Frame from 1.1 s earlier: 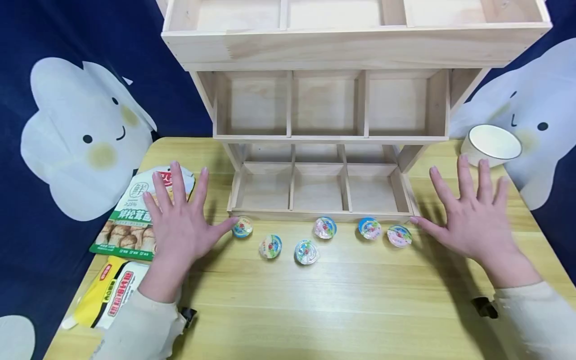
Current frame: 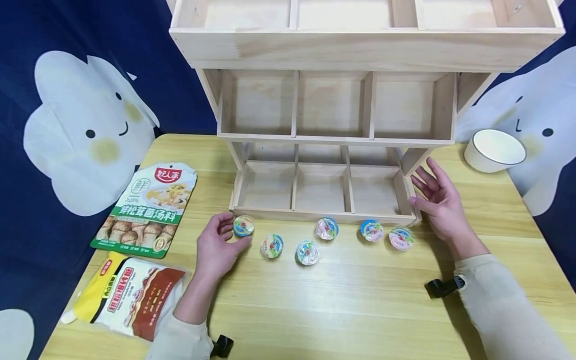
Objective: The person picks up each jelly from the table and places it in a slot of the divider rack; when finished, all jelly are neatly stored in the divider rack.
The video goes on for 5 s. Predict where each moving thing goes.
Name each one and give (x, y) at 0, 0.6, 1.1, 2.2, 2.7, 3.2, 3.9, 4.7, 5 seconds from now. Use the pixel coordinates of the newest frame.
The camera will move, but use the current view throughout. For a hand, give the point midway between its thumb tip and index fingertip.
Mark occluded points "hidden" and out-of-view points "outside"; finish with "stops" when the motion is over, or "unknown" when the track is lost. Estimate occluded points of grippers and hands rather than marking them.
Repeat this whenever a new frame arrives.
orange jelly cup: (244, 226) (244, 229) (243, 227) (240, 226) (243, 219) (251, 203) (260, 181) (274, 172) (275, 173)
left hand: (239, 227) (245, 230) (244, 228) (242, 229) (242, 220) (251, 203) (261, 182) (275, 173) (276, 174)

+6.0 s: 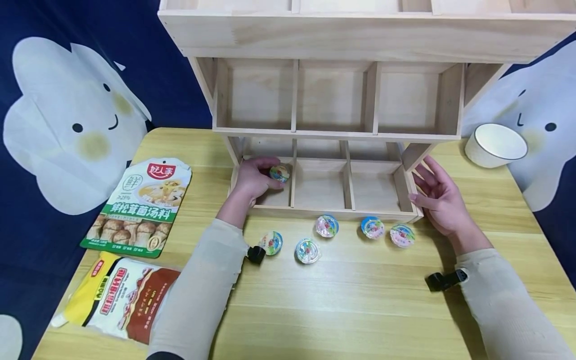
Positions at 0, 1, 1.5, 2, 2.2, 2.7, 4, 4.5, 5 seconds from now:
left hand: (280, 174) (278, 173) (268, 170) (262, 172) (260, 178) (263, 201) (267, 246) (274, 254) (278, 255)

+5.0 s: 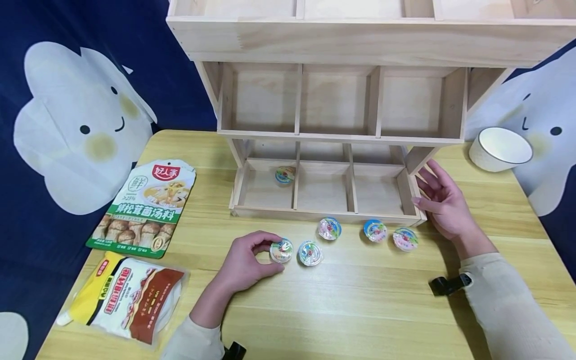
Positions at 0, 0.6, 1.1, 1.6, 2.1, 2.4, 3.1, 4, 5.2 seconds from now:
pale yellow jelly cup: (281, 250) (280, 248) (278, 241) (269, 218) (268, 197) (273, 191) (281, 192) (283, 194) (284, 196)
left hand: (281, 257) (280, 253) (277, 245) (268, 223) (267, 200) (272, 194) (280, 194) stops

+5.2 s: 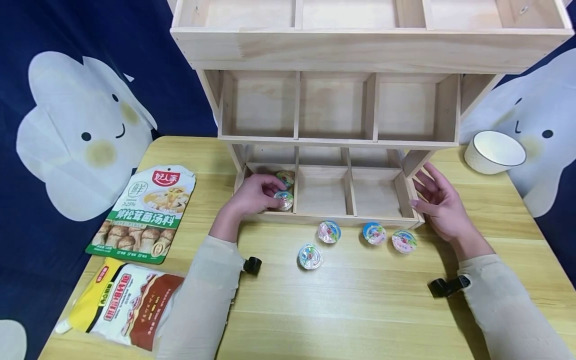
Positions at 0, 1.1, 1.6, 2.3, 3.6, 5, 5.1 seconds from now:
white jelly cup: (310, 257) (310, 257) (310, 257) (310, 257) (312, 254) (312, 245) (313, 240)
left hand: (282, 197) (277, 188) (279, 198) (297, 237) (310, 253) (315, 249) (315, 245)

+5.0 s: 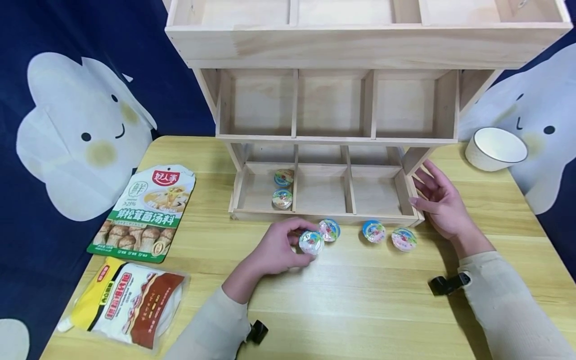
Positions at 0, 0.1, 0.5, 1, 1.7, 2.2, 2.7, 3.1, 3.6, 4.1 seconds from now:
white jelly cup: (311, 243) (312, 239) (317, 220) (326, 191) (330, 182) (336, 180) stops
left hand: (314, 247) (314, 243) (318, 223) (328, 192) (333, 183) (340, 183) (340, 182) (338, 183) (337, 182) (335, 179)

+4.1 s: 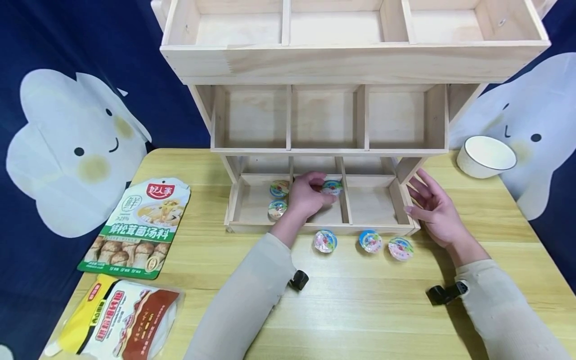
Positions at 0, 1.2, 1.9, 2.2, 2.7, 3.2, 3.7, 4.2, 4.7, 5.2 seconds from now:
pale pink jelly cup: (325, 242) (325, 242) (325, 242) (327, 243) (332, 249) (333, 250) (332, 252) (332, 249) (323, 226) (325, 207)
left hand: (331, 188) (322, 229) (317, 245) (323, 249) (328, 255) (335, 255) (335, 255) (335, 254) (326, 230) (327, 211)

